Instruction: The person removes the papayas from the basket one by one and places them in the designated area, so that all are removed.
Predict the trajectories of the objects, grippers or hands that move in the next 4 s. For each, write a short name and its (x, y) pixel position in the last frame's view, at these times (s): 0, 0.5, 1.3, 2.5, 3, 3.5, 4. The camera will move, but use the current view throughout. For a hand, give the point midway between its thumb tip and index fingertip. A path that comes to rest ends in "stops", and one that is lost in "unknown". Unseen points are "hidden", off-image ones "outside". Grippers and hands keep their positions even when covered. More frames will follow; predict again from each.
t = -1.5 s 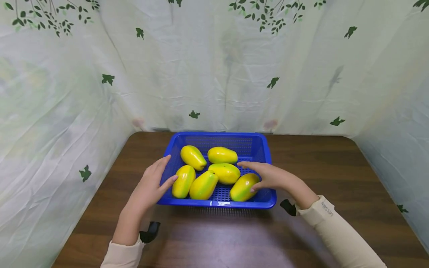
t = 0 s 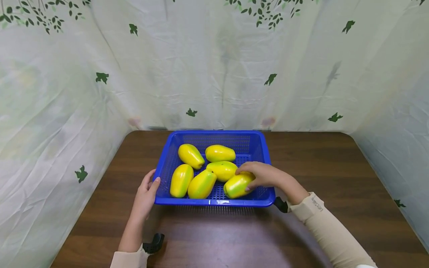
yellow-green papaya: (239, 185) (236, 174) (265, 146) (281, 159) stops
right hand: (234, 182) (233, 172) (265, 146) (274, 157) (272, 159) (276, 153) (268, 141)

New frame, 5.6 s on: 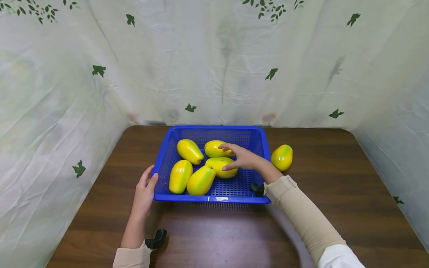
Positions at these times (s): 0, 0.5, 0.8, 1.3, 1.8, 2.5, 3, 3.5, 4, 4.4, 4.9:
yellow-green papaya: (222, 167) (221, 168) (221, 167) (221, 166) (219, 157) (227, 140) (257, 130) (288, 138) (303, 155) (302, 161) (301, 162)
right hand: (214, 157) (216, 163) (217, 164) (217, 163) (217, 154) (228, 140) (257, 133) (286, 140) (301, 155) (299, 160) (298, 160)

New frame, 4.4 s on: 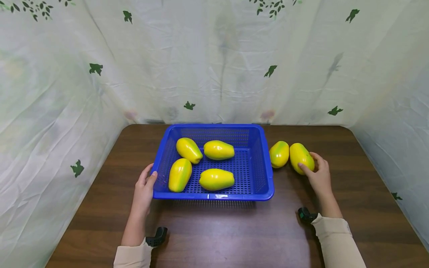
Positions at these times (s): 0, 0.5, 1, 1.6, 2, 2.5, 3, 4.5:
right hand: (298, 157) (297, 157) (299, 152) (288, 136) (268, 124) (232, 126) (211, 147) (211, 174)

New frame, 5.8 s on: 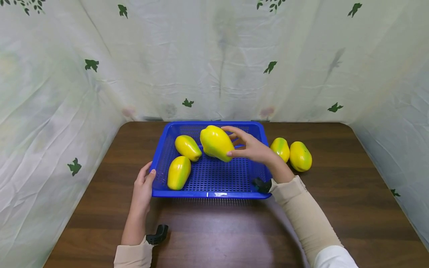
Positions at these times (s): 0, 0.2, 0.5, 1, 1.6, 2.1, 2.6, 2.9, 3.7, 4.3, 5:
yellow-green papaya: (217, 143) (225, 138) (246, 132) (279, 131) (313, 140) (321, 150) (317, 157) stops
right hand: (218, 140) (226, 136) (249, 132) (282, 133) (314, 141) (322, 149) (317, 154) (317, 154) (317, 143) (298, 121) (248, 111)

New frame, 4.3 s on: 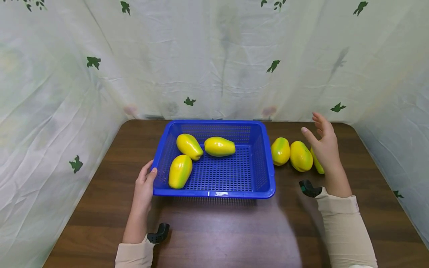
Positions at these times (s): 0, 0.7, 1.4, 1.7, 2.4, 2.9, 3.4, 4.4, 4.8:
yellow-green papaya: (220, 147) (220, 147) (220, 147) (220, 147) (219, 146) (217, 143) (216, 135) (237, 124) (253, 129)
right hand: (301, 120) (250, 109) (212, 129) (208, 138) (212, 144) (211, 140) (211, 133) (236, 124) (254, 128)

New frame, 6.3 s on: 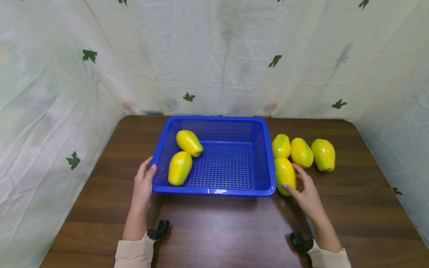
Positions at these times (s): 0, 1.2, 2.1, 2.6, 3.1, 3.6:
right hand: (282, 174) (288, 170) (274, 136) (242, 121) (209, 122) (196, 130)

